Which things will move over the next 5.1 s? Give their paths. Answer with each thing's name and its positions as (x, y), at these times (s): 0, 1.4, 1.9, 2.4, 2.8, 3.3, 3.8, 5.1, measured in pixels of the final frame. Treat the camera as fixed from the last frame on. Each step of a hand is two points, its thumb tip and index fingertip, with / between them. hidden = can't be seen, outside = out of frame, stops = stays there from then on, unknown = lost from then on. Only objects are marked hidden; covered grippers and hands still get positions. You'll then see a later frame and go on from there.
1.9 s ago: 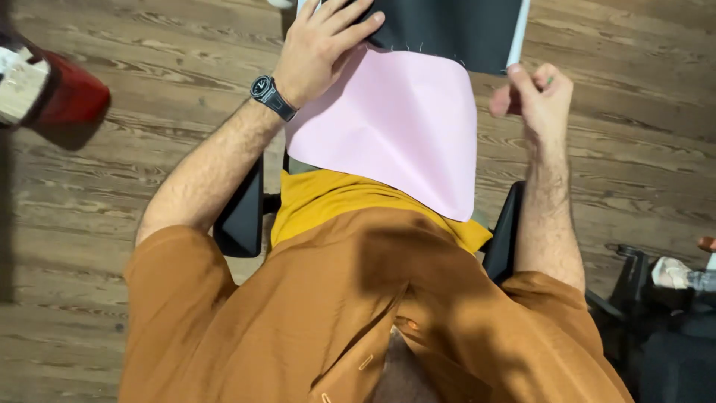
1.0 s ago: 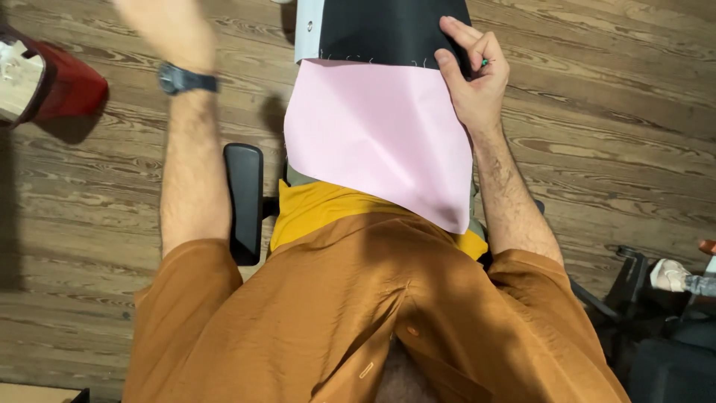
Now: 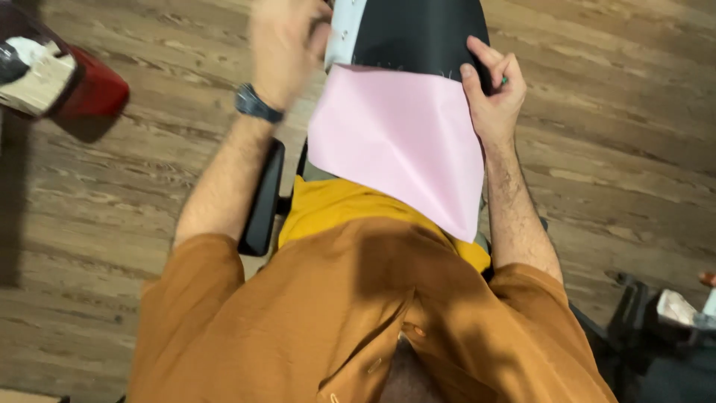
black and white fabric strip with eyelets: (403, 31) (395, 2) outside outside (326, 15) (326, 15) (326, 15) (391, 24)
green seam ripper: (503, 81) hidden (493, 94) (525, 123) (555, 149) (384, 174) hidden (532, 70)
left hand: (358, 47)/(342, 40) (391, 76)/(385, 54) (424, 64)/(425, 60) (360, 57)/(351, 26) (360, 125)/(368, 84) (156, 186)/(348, 126) (169, 101)/(293, 47) (390, 87)/(391, 89)
right hand: (466, 77)/(496, 91) (495, 87)/(509, 113) (457, 85)/(486, 96) (472, 85)/(481, 96) (544, 125)/(541, 139) (353, 213)/(376, 189) (370, 155)/(384, 149) (503, 56)/(535, 68)

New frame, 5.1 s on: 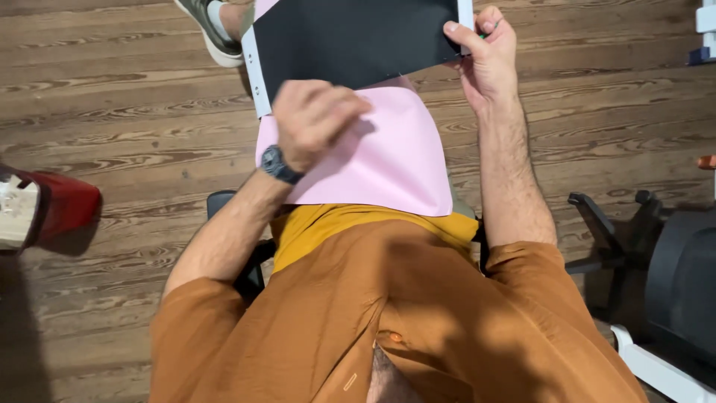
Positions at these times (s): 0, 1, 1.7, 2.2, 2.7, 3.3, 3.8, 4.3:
black and white fabric strip with eyelets: (341, 43) (347, 50) (347, 52) (365, 53) (385, 51) (390, 53) (373, 52) (386, 36)
left hand: (359, 98)/(361, 99) (196, 44)/(185, 6) (299, 54)/(296, 49) (293, 93)/(297, 54) (360, 92)/(356, 74) (208, 64)/(178, 29) (329, 88)/(326, 86) (192, 68)/(174, 45)
right hand: (453, 32)/(486, 33) (445, 44)/(475, 49) (447, 45)/(475, 49) (509, 24)/(535, 31) (536, 46)/(553, 61) (534, 54)/(546, 65) (529, 51)/(540, 61) (527, 54)/(543, 63)

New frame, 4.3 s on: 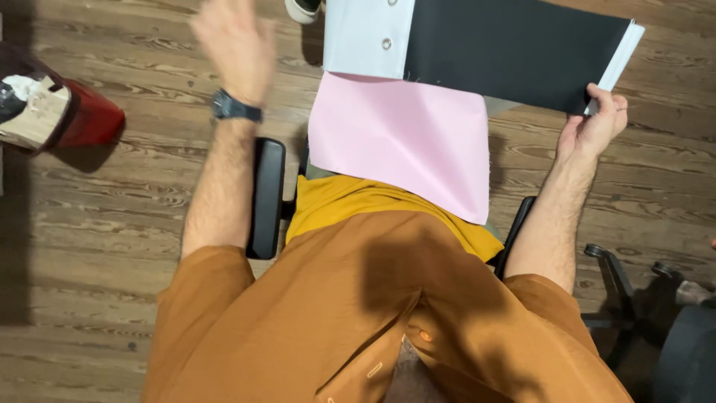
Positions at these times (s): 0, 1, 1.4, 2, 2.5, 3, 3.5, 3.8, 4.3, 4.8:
black and white fabric strip with eyelets: (464, 43) (425, 49) (424, 50) (425, 53) (428, 53) (426, 44) (459, 97) (441, 120) (425, 122) (428, 120)
green seam ripper: hidden (486, 71) (484, 73) (485, 74) (482, 74) hidden hidden hidden hidden (473, 59)
left hand: (269, 28)/(261, 1) (410, 72)/(405, 71) (370, 38)/(361, 48) (365, 35)/(370, 21) (416, 71)/(414, 66) (375, 59)/(389, 44) (420, 59)/(395, 48) (386, 110)/(394, 68) (387, 88)/(382, 69) (398, 79)/(389, 67)
right hand: (595, 94)/(609, 107) (443, 71)/(475, 76) (444, 73)/(475, 78) (444, 71)/(475, 77) (444, 71)/(463, 60) (432, 92)/(466, 91) (555, 51)/(605, 87) (503, 79)/(541, 80) (516, 41)/(519, 17) (477, 58)/(470, 55)

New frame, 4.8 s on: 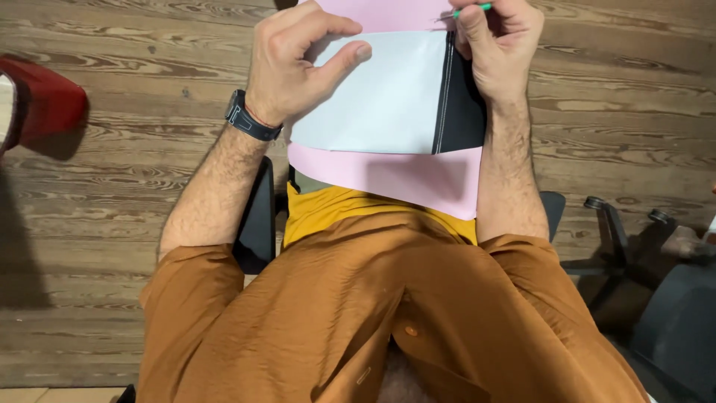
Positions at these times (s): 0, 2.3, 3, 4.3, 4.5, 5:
left hand: (366, 48)/(354, 32) outside (440, 75)/outside (379, 10)/(367, 5) (436, 44)/(429, 35) (355, 19)/outside
right hand: (467, 12)/(458, 6) outside outside outside outside outside

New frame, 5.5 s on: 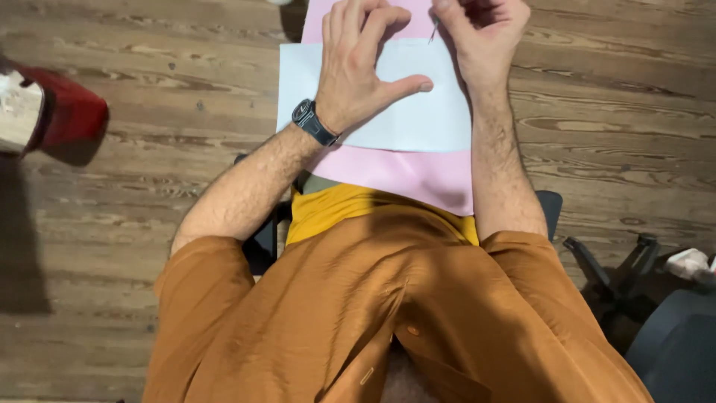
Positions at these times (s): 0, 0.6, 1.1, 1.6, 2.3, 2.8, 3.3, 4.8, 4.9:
green seam ripper: (436, 22) (445, 23) (441, 23) (446, 38) (452, 26) (443, 29) (461, 23) stops
left hand: (439, 85)/(406, 20) (429, 58)/(421, 38) (431, 64)/(416, 37) (429, 58)/(428, 41) outside (404, 33)/(399, 35) (369, 32)/(362, 32) (443, 69)/(437, 37) (440, 64)/(431, 51)
right hand: (439, 1)/(446, 3) outside (444, 4)/(453, 2) (446, 12)/(456, 5) outside (445, 3)/outside outside (462, 2)/outside outside

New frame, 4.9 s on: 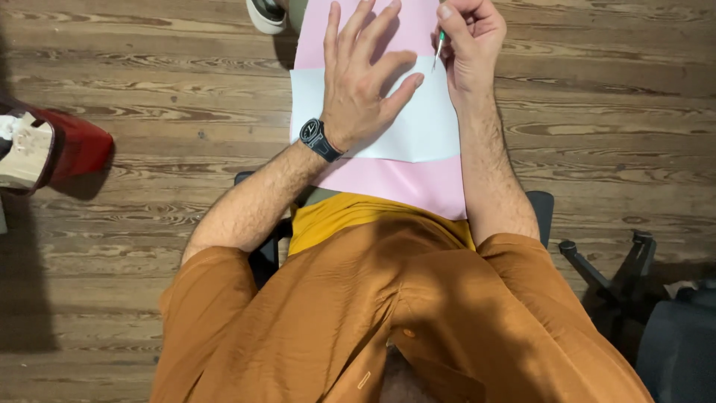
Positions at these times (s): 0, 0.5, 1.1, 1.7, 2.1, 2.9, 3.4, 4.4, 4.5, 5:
black and white fabric strip with eyelets: (403, 114) (389, 111) (395, 112) (392, 115) (394, 113) (399, 112) (389, 110) stops
green seam ripper: (441, 39) (425, 43) (426, 45) (417, 35) (417, 36) (426, 43) (409, 40) (421, 47) (420, 43) (432, 34)
left hand: (421, 74)/(411, 63) (284, 6)/outside (394, 84)/(365, 62) (414, 92)/(373, 54) (413, 92)/(373, 49) (406, 62)/(393, 62) (369, 46)/(347, 35) (303, 42)/(299, 43) (256, 44)/(250, 48) (323, 28)/(315, 33)
right hand: (445, 14)/(453, 13) (424, 20)/(434, 14) (425, 21)/(431, 16) (415, 13)/(423, 18) (417, 13)/(424, 17) (426, 17)/(437, 15) (412, 20)/(423, 13) (423, 21)/(433, 19) (421, 21)/(431, 18) (436, 9)/(446, 9)

